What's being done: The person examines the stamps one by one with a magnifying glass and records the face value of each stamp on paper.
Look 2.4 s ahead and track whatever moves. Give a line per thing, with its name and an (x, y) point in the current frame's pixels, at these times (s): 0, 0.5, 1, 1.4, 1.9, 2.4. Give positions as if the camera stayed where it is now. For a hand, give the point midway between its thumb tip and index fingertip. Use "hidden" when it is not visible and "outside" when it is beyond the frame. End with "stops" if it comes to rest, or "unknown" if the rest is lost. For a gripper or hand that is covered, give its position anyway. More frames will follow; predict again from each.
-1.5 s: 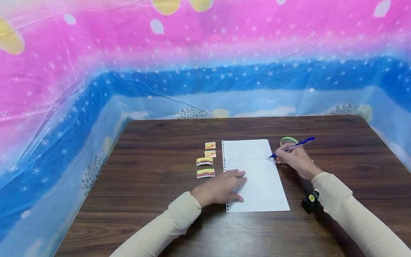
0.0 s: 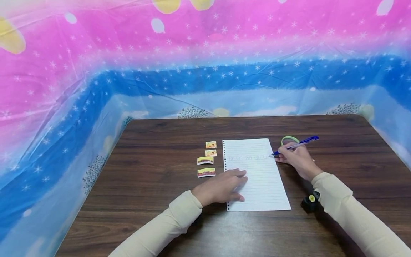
blue ballpoint pen: (295, 146) (296, 147) (301, 152) (300, 156) (299, 158) hidden
right hand: (272, 149) (272, 147) (280, 150) (285, 154) (289, 155) unknown

